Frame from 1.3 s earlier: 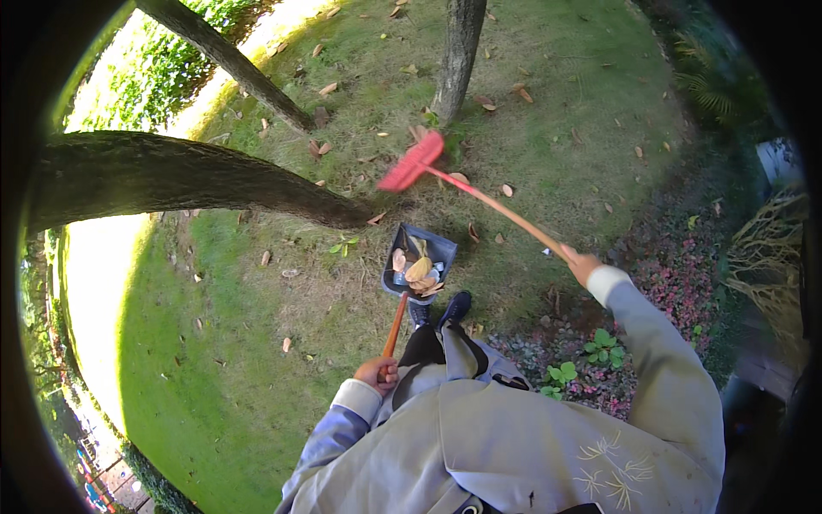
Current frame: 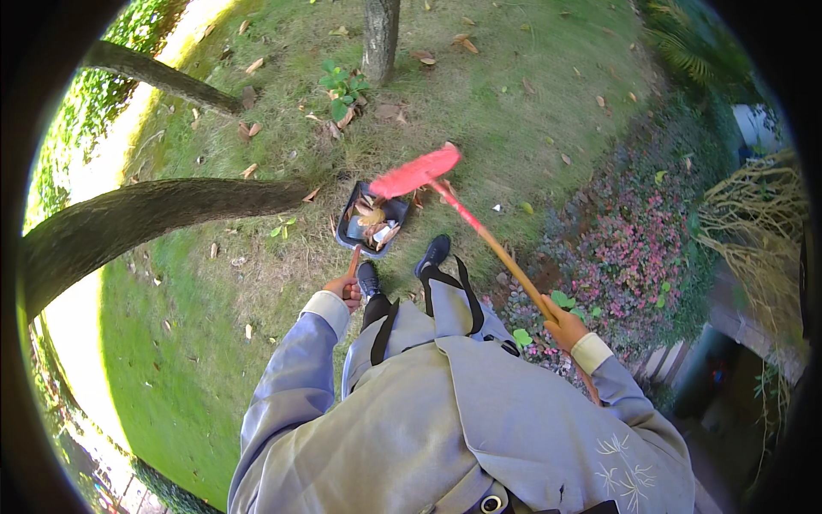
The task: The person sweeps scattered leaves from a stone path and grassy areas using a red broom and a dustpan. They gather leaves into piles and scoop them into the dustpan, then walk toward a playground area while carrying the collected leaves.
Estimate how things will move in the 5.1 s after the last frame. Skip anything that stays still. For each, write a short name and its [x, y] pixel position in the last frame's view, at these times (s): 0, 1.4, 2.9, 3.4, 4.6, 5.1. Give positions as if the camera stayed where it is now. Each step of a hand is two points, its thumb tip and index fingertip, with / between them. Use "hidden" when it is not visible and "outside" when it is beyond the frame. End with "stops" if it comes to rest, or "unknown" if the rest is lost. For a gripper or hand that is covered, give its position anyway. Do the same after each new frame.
red broom with wooden handle: [475, 225] [575, 119] outside outside outside outside
dark long-handled dustpan: [371, 221] [495, 80] outside outside outside outside
left hand: [356, 279]/[350, 284] [469, 121]/[469, 123] outside outside outside outside
right hand: [548, 320]/[544, 293] [616, 200]/[602, 176] [552, 3]/[550, 4] [518, 16]/[521, 17] outside outside

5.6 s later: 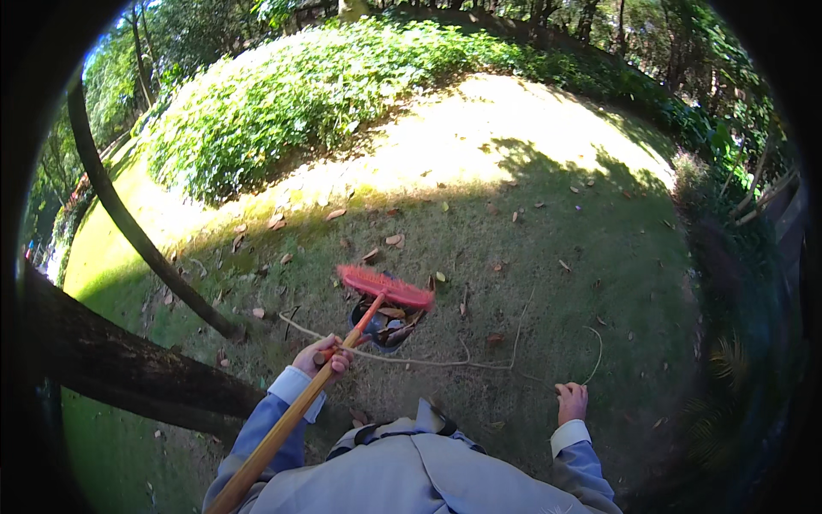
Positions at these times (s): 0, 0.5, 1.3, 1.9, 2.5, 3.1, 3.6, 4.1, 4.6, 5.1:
red broom with wooden handle: [353, 337] [364, 358] [396, 342] [398, 358] [411, 337] [361, 274] [336, 225] [335, 178] [346, 179] [392, 177]
dark long-handled dustpan: [388, 324] [391, 339] [439, 345] [411, 333] [421, 315] [385, 266] [358, 222] [355, 168] [363, 156] [377, 177]
long thin twig: [450, 364] [434, 375] [434, 332] [389, 366] [393, 320] hidden hidden hidden hidden hidden
left hand: [332, 335]/[337, 341] [351, 354]/[357, 361] [351, 344]/[355, 355] [387, 355]/[390, 358] [398, 335]/[399, 345] [353, 275]/[358, 279] [325, 228]/[329, 230] [325, 183]/[329, 183] [332, 171]/[336, 171] [338, 190]/[340, 191]
right hand: [561, 396]/[562, 389] [461, 375]/[452, 363] [439, 318]/[437, 328] [453, 374]/[452, 375] [450, 371]/[444, 377] [526, 376]/[523, 384] [489, 252]/[493, 263] [380, 43]/[377, 44] [335, 193]/[336, 201] [388, 173]/[386, 177]

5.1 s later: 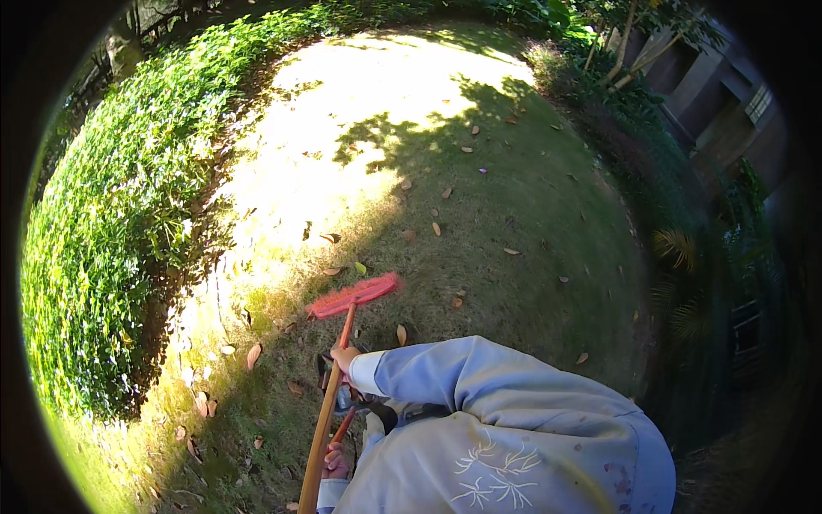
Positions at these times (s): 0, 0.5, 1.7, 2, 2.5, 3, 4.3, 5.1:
red broom with wooden handle: [340, 350] [442, 322] [352, 212] [402, 291] [322, 372] [465, 311] [482, 370] [388, 313]
dark long-handled dustpan: [339, 383] [307, 385] [306, 327] [315, 405] [337, 466] [345, 417] [354, 389] [331, 298]
left hand: [324, 446]/[328, 446] [316, 457]/[323, 446] [345, 408]/[351, 397] [350, 460]/[353, 454] [384, 511]/[386, 510] [373, 477]/[379, 480] [355, 425]/[356, 428] [323, 347]/[322, 349]
right hand: [332, 348]/[334, 355] [463, 345]/[471, 349] [382, 215]/[375, 212] [500, 270]/[482, 265] [376, 357]/[360, 356] [549, 321]/[532, 311] [510, 380]/[507, 377] [486, 364]/[473, 342]

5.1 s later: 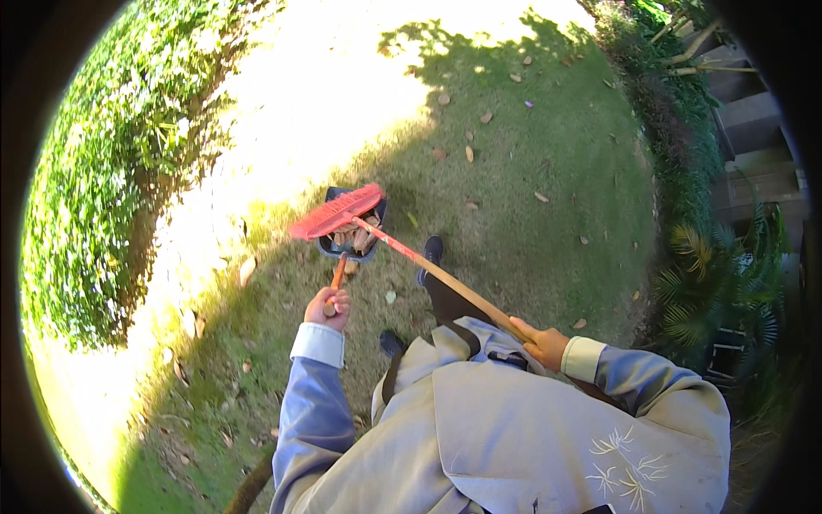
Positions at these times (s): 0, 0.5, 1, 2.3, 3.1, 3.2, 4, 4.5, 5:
red broom with wooden handle: [421, 261] [440, 99] [437, 36] [377, 7] outside outside outside outside outside
dark long-handled dustpan: [351, 230] [375, 74] [362, 44] [336, 31] outside outside outside outside outside
left hand: [334, 290]/[332, 293] [346, 142]/[348, 144] [342, 80]/[340, 84] [334, 43]/[335, 42] outside outside outside stops
right hand: [527, 348]/[516, 317] [552, 196]/[540, 170] [513, 79]/[505, 72] outside/[424, 4] outside outside outside outside outside

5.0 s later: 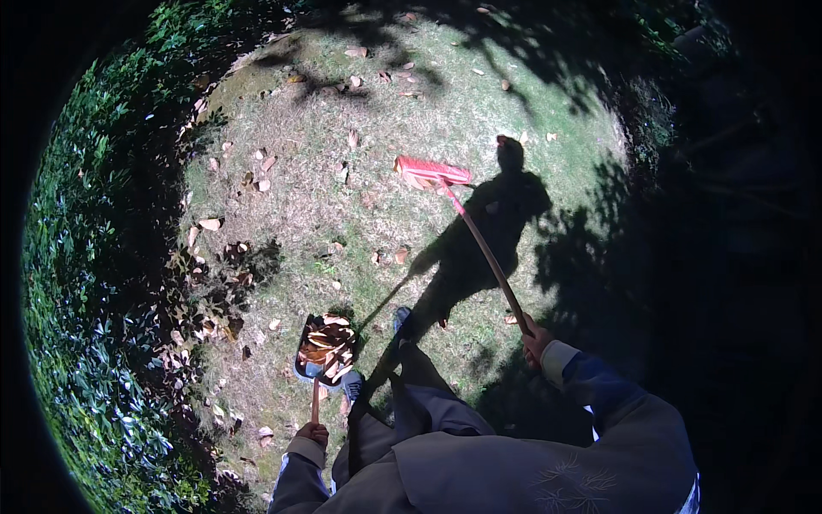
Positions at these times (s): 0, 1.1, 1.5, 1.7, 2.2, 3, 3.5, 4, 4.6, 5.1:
red broom with wooden handle: [475, 233] [408, 285] [447, 359] [478, 371] [493, 380] [357, 396] [341, 444] [388, 466] [469, 488] [514, 437]
dark long-handled dustpan: [325, 351] [308, 373] [318, 369] [326, 367] [321, 363] [285, 380] [299, 389] [384, 437] [491, 447] [507, 389]
left hand: [316, 422]/[312, 428] [307, 431]/[303, 436] [306, 428]/[302, 434] [307, 426]/[302, 431] [284, 420]/[279, 423] [269, 409]/[265, 412] [279, 400]/[290, 402] [335, 443]/[335, 444] [442, 453]/[437, 454] [475, 395]/[472, 396]
right hand: [522, 337]/[525, 313] [438, 330]/[443, 309] [502, 428]/[501, 409] [520, 455]/[522, 437] [495, 410]/[498, 407] [369, 451]/[380, 430] outside/[367, 506] outside outside outside/[497, 506]

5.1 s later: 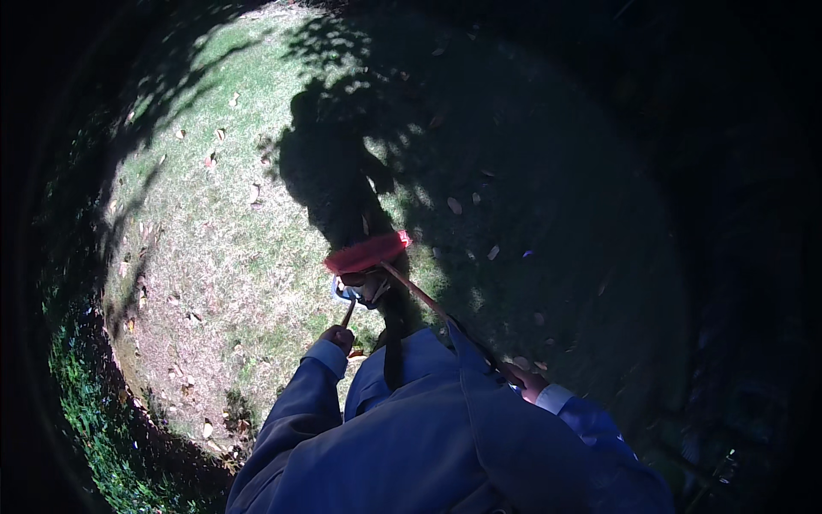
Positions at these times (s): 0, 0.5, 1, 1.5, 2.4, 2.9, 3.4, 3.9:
red broom with wooden handle: [426, 299] [467, 146] [460, 89] [487, 177] [473, 269] [521, 202] [472, 286] [458, 325]
dark long-handled dustpan: [363, 283] [358, 248] [365, 235] [360, 243] [386, 253] [408, 241] [408, 249] [388, 295]
left hand: [344, 325]/[342, 328] [355, 308]/[353, 313] [372, 309]/[372, 312] [359, 303]/[357, 308] [367, 289]/[365, 292] [390, 262]/[391, 257] [389, 247]/[394, 247] [349, 341]/[349, 345]
right hand: [521, 391]/[507, 366] [511, 194]/[508, 179] [487, 111]/[484, 103] [532, 217]/[530, 206] [529, 354]/[527, 330] [527, 228]/[524, 225] [509, 373]/[508, 361] [523, 422]/[522, 398]

